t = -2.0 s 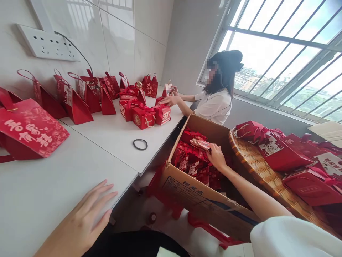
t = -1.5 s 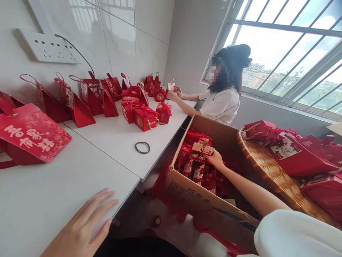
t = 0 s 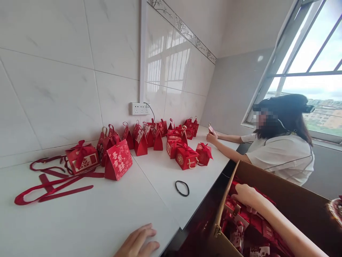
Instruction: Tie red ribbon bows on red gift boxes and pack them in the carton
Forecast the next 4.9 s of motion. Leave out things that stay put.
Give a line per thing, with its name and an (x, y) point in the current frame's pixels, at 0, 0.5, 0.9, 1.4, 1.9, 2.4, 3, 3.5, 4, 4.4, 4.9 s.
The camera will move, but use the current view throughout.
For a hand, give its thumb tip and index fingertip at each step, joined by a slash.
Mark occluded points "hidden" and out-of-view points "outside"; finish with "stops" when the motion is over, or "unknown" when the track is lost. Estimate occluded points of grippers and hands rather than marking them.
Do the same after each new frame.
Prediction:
red gift box with satin bow and rope handle: (186, 157) (184, 158) (94, 195) (58, 241) (66, 223) (66, 213) (66, 209) (74, 207) (69, 212) (70, 210) (72, 207)

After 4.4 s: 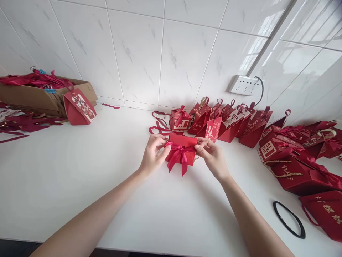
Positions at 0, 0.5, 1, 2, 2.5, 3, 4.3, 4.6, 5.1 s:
left hand: (170, 146)/(166, 150) (170, 145)/(166, 153) (171, 146)/(165, 155) (171, 144)/(167, 144) (170, 146)/(166, 152) (170, 147)/(164, 154) (177, 154)/(167, 134) (179, 152)/(169, 136) (181, 153)/(169, 139)

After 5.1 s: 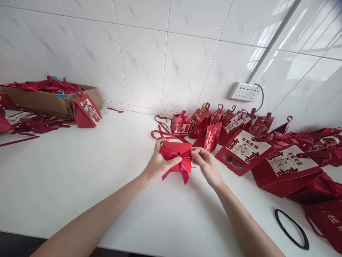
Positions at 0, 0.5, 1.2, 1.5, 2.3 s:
left hand: (181, 156)/(170, 143) (176, 152)/(165, 140) stops
right hand: (193, 149)/(193, 157) (185, 159)/(190, 174) (180, 172)/(183, 182) (184, 172)/(188, 182) (190, 172)/(197, 178)

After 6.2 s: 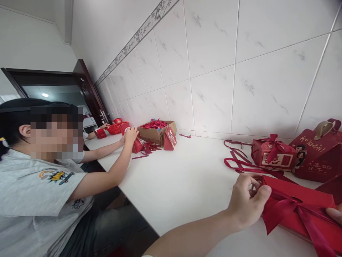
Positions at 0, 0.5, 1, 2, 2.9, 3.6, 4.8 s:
red gift box with satin bow and rope handle: (299, 212) (301, 211) (293, 204) stops
left hand: (269, 189)/(261, 193) (267, 185)/(263, 190) (266, 181)/(261, 192) (264, 182)/(258, 191) (265, 182)/(260, 191) (264, 182)/(259, 191) (262, 182)/(260, 190)

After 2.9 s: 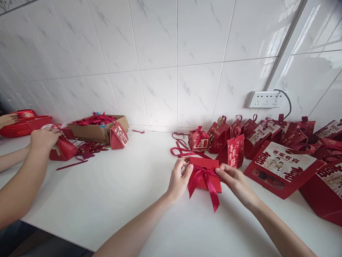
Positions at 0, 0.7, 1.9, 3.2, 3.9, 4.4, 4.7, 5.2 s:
left hand: (191, 164)/(189, 171) (191, 164)/(189, 171) (190, 164)/(189, 170) (202, 173)/(193, 158) (208, 194)/(194, 157) unknown

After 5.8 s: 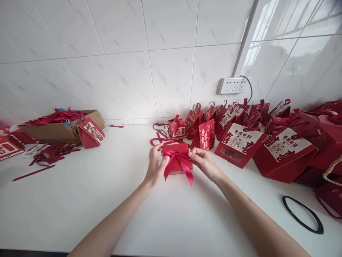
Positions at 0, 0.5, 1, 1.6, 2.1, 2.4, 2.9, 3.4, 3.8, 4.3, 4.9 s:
left hand: (170, 156)/(165, 145) (167, 150)/(164, 158) (165, 156)/(166, 160) (171, 159)/(169, 163) (180, 164)/(168, 143) (178, 164)/(165, 141) (174, 164)/(165, 140) (175, 166)/(165, 141) (176, 165)/(167, 142) (179, 163)/(170, 150) (179, 163)/(169, 149)
right hand: (188, 153)/(194, 160) (186, 156)/(194, 163) (190, 154)/(199, 161) (181, 159)/(189, 147) (184, 161)/(185, 143) (186, 155)/(184, 143) (186, 152)/(193, 159) (186, 152)/(192, 157) (186, 150)/(193, 158) (185, 150)/(190, 160) (188, 149)/(186, 158)

